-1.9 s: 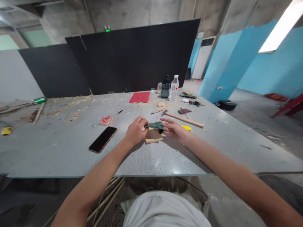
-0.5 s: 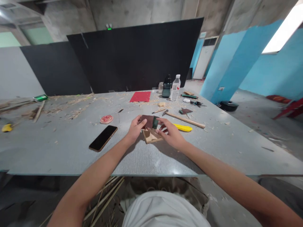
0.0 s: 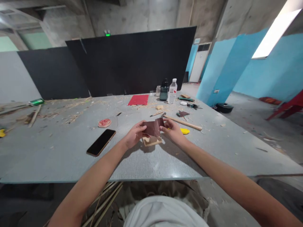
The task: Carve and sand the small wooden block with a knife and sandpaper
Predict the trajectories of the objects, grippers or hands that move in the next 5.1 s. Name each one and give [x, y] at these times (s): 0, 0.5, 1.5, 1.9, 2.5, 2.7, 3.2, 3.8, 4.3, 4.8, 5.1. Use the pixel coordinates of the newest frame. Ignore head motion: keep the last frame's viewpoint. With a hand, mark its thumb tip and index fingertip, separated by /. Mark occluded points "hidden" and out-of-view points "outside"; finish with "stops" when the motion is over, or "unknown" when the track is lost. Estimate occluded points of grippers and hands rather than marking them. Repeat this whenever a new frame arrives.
brown sandpaper strip with green backing: [152, 128] [154, 123] [112, 147] [141, 151] [150, 151] [151, 150] [150, 148] [149, 149] [149, 149] [152, 151] [154, 146]
small square wooden block: [152, 140] [152, 140] [150, 139] [161, 130] [159, 144] [164, 145] [161, 148] [152, 141] [145, 141] [156, 144] [164, 138]
left hand: [149, 126]/[150, 126] [144, 123]/[140, 124] [103, 147]/[95, 149] [135, 147]/[131, 140] [148, 155]/[147, 150] [147, 155]/[147, 152] [144, 156]/[150, 156] [150, 159]/[154, 154] [153, 162]/[157, 154] [151, 159]/[156, 157] [151, 160]/[156, 158]
right hand: [159, 127]/[160, 121] [167, 118]/[170, 122] [151, 150]/[141, 131] [159, 137]/[150, 117] [163, 149]/[162, 130] [172, 154]/[169, 137] [167, 157]/[161, 138] [154, 148]/[152, 137] [149, 143]/[146, 132] [158, 150]/[155, 139] [165, 142]/[164, 134]

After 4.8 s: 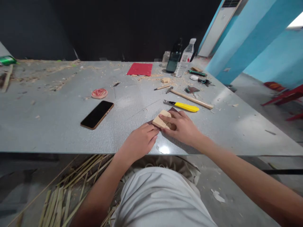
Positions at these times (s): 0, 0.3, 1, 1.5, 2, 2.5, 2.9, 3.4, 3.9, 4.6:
brown sandpaper strip with green backing: [158, 127] [160, 122] [157, 128] [158, 129] [167, 127] [159, 128] [167, 126] [161, 127] stops
small square wooden block: [163, 120] [172, 115] [164, 121] [164, 121] [183, 121] [165, 127] [188, 120] [174, 122] [169, 123] [173, 124]
left hand: [156, 136]/[161, 134] [156, 136]/[161, 134] [154, 137]/[159, 137] [156, 137]/[161, 137] [156, 136]/[161, 137] [157, 137]/[159, 138] [157, 137]/[160, 137] [156, 137]/[159, 137] [155, 136]/[157, 135] [155, 136]/[156, 137]
right hand: [163, 127]/[160, 115] [172, 118]/[171, 110] [166, 128]/[163, 117] [165, 129]/[162, 118] [182, 126]/[181, 118] [165, 134]/[162, 123] [187, 124]/[186, 115] [174, 128]/[171, 119] [169, 130]/[167, 118] [173, 129]/[171, 119]

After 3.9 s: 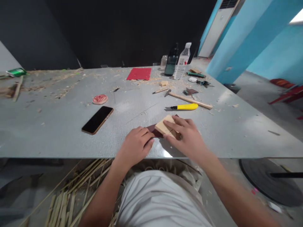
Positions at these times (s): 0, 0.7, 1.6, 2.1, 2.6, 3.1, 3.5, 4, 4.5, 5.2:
brown sandpaper strip with green backing: [155, 131] [156, 131] [158, 132] [154, 130] [157, 129] [155, 129] [155, 130] [155, 131] [153, 133] [100, 132]
small square wooden block: [166, 127] [171, 128] [173, 127] [168, 132] [172, 129] [169, 130] [172, 130] [177, 137] [172, 140] [159, 134]
left hand: [152, 140]/[155, 139] [152, 141]/[153, 141] [148, 140]/[153, 141] [148, 139]/[153, 138] [152, 140]/[156, 133] [151, 140]/[155, 136] [143, 135]/[146, 131] [141, 136]/[147, 127] [141, 138]/[148, 128] [85, 146]/[61, 161]
right hand: [166, 134]/[164, 122] [170, 133]/[168, 123] [172, 132]/[173, 123] [168, 139]/[165, 123] [171, 135]/[171, 119] [168, 137]/[165, 127] [169, 136]/[170, 118] [190, 119]/[191, 111] [169, 147]/[168, 122] [163, 147]/[161, 127]

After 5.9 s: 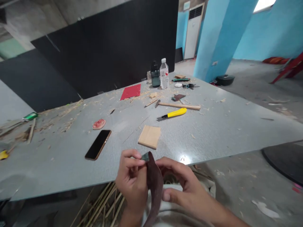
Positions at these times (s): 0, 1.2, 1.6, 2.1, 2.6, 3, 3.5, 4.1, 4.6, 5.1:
brown sandpaper strip with green backing: [154, 183] [158, 184] [159, 187] [168, 184] [168, 174] [171, 162] [163, 114] [154, 128] [152, 138] [152, 137]
left hand: [144, 159]/[142, 166] [148, 169]/[155, 167] [155, 172]/[158, 171] [163, 172]/[161, 172] [168, 177]/[170, 182] [165, 178]/[162, 189] [146, 147]/[148, 150] [155, 148]/[143, 134] [152, 149]/[136, 130] [153, 148]/[131, 128]
right hand: [158, 192]/[154, 165] [161, 169]/[160, 166] [165, 170]/[157, 170] [169, 158]/[168, 155] [176, 154]/[168, 151] [174, 149]/[176, 150] [160, 115]/[159, 114] [156, 125]/[146, 120] [158, 144]/[145, 141] [157, 139]/[147, 135]

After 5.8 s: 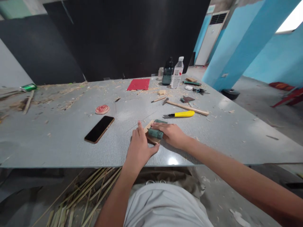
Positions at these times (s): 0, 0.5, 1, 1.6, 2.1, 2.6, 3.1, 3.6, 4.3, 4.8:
brown sandpaper strip with green backing: [156, 131] [151, 136] [158, 134] [166, 116] [164, 118] [159, 132] [155, 136] [156, 136] [158, 135] [160, 135]
small square wooden block: [152, 132] [152, 132] [156, 137] [159, 137] [159, 137] [158, 139] [157, 139] [157, 138] [157, 135] [159, 140]
left hand: [155, 144]/[140, 120] [154, 144]/[138, 120] [156, 147]/[145, 123] [159, 148]/[145, 124] [158, 148]/[147, 125] [159, 148]/[147, 126] [158, 148]/[148, 127] [159, 148]/[149, 129] [155, 150]/[150, 130] [160, 150]/[152, 135]
right hand: [160, 137]/[149, 132] [158, 142]/[144, 136] [162, 137]/[151, 139] [168, 120]/[168, 126] [165, 118]/[166, 125] [163, 136]/[154, 131] [162, 136]/[151, 133] [163, 136]/[152, 133] unknown

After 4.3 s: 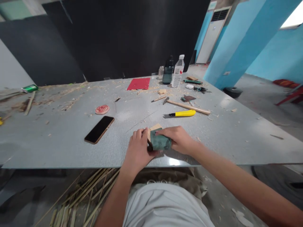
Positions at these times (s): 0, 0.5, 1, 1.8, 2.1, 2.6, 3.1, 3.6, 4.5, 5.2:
brown sandpaper strip with green backing: [158, 135] [160, 135] [158, 136] [151, 135] [153, 139] [155, 142] [153, 144] [154, 144] [155, 131] [176, 113]
small square wooden block: [157, 136] [159, 140] [159, 140] [160, 141] [158, 138] [157, 137] [157, 137] [158, 139] [160, 143] [162, 141]
left hand: [155, 150]/[150, 130] [160, 150]/[152, 135] [159, 149]/[150, 136] [160, 150]/[142, 123] [159, 151]/[141, 122] [161, 152]/[142, 122] [161, 152]/[143, 122] [161, 153]/[143, 122] [163, 154]/[146, 122] [162, 155]/[146, 122]

